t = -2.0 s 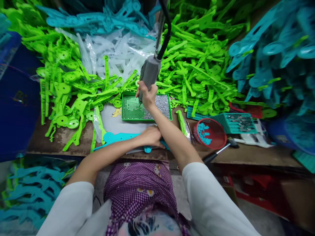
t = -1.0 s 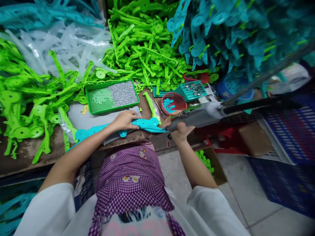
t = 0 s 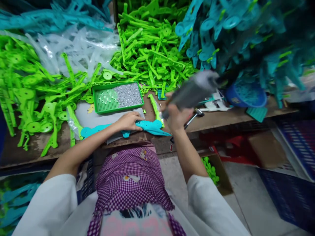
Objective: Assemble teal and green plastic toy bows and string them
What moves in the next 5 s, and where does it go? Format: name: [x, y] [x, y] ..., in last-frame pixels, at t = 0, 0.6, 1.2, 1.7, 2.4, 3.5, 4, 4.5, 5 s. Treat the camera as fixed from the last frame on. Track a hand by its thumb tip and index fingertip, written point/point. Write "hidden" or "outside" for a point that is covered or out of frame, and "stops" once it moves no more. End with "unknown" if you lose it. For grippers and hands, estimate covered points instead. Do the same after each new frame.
grey electric screwdriver: [153, 96] [112, 69] [35, 58] stops
teal and green toy bow: [125, 128] [125, 129] [109, 133] [111, 133] [96, 156] [94, 164] [109, 154] [91, 139] [99, 124]
left hand: [143, 130]/[146, 120] [79, 146]/[77, 139] [70, 164]/[62, 160] [62, 142]/[61, 142] [38, 167]/[42, 158] [30, 167]/[34, 163] [27, 171]/[27, 167] unknown

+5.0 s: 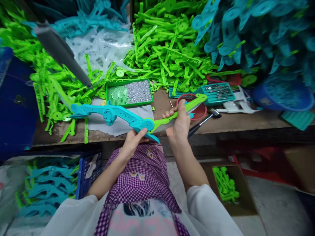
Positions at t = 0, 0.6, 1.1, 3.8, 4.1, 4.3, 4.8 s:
small metal pin: hidden hidden hidden hidden [219, 71] [188, 83] [128, 112]
left hand: [147, 129]/[148, 130] [143, 127]/[142, 117] [138, 129]/[132, 121] [128, 114]/[121, 120] [129, 114]/[122, 119] [129, 116]/[124, 117] [129, 115]/[127, 113]
right hand: [184, 98]/[176, 111] [208, 116]/[194, 126] [181, 137]/[177, 137] unknown

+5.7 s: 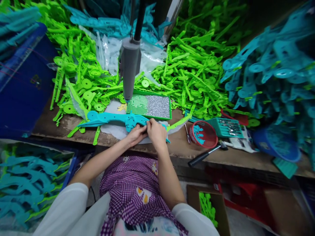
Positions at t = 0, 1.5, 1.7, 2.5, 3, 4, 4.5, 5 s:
teal and green toy bow: [130, 122] [5, 159] [56, 171] [123, 147] stops
small black-handled mallet: [208, 153] [211, 152] [209, 151] [225, 167] [168, 151] [169, 147] [191, 158] [215, 161]
left hand: [149, 125]/[147, 123] [59, 170]/[51, 166] [73, 190]/[66, 188] [117, 163]/[114, 153] [123, 161]/[124, 141] [122, 158]/[125, 138] [121, 157]/[124, 137] [120, 156]/[123, 135]
right hand: [148, 122]/[147, 124] [206, 168]/[202, 169] [204, 163]/[207, 168] [216, 179]/[220, 183] [177, 173]/[176, 160] [179, 171]/[179, 158] [192, 180]/[193, 168] [217, 182]/[222, 170]

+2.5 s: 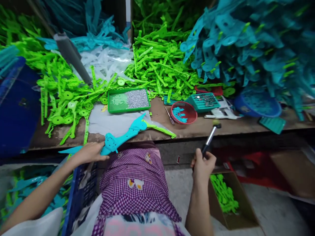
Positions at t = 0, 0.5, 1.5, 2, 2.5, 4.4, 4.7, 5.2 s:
teal and green toy bow: [111, 142] [109, 143] [108, 141] [108, 141] [108, 141] [135, 124] [134, 125] [128, 129]
small black-handled mallet: [209, 140] [156, 138] [155, 134] [177, 139] [197, 135] hidden [119, 138] [118, 140]
left hand: [107, 156]/[103, 149] [110, 153]/[110, 137] [109, 151]/[112, 134] [109, 150]/[111, 133] [104, 147]/[109, 132] [127, 135]/[130, 121] [82, 148]/[80, 143] [83, 147]/[83, 142]
right hand: [196, 150]/[203, 154] [161, 153]/[160, 142] [163, 151]/[162, 140] [176, 156]/[177, 146] [190, 149]/[198, 140] unknown

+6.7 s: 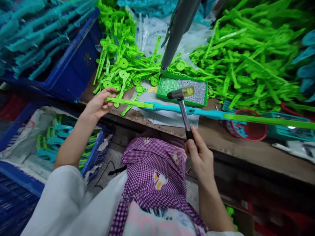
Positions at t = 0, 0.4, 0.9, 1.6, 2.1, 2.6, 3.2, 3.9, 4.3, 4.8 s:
teal and green toy bow: [187, 110] [181, 118] [179, 118] [183, 111] [188, 107] [160, 116] [177, 146] [154, 148] [146, 148] [151, 148]
small black-handled mallet: [185, 118] [156, 129] [148, 126] [164, 126] [169, 120] stops
left hand: [114, 98]/[114, 90] [117, 124]/[117, 117] [125, 122]/[124, 127] [121, 106]/[119, 113] [123, 103]/[121, 112] [111, 111]/[111, 107] [205, 140]/[196, 138] [193, 161]/[203, 149] [174, 160]/[186, 155] [118, 137]/[118, 127]
right hand: [188, 141]/[192, 127] [165, 146]/[162, 135] [159, 145]/[153, 133] [175, 137]/[170, 127] [245, 134]/[266, 125] [254, 155]/[255, 149] [260, 172]/[256, 156] [273, 181]/[305, 155] [198, 167]/[194, 159] [192, 166]/[188, 163]

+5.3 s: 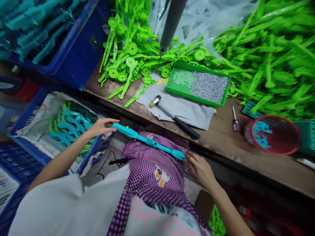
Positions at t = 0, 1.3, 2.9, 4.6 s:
left hand: [118, 130]/[121, 122] [118, 123]/[118, 121] [128, 136]/[130, 135] [15, 89]/outside
right hand: [186, 159]/[183, 155] [203, 166]/[198, 161] [184, 163]/[175, 151] [129, 149]/[126, 144]

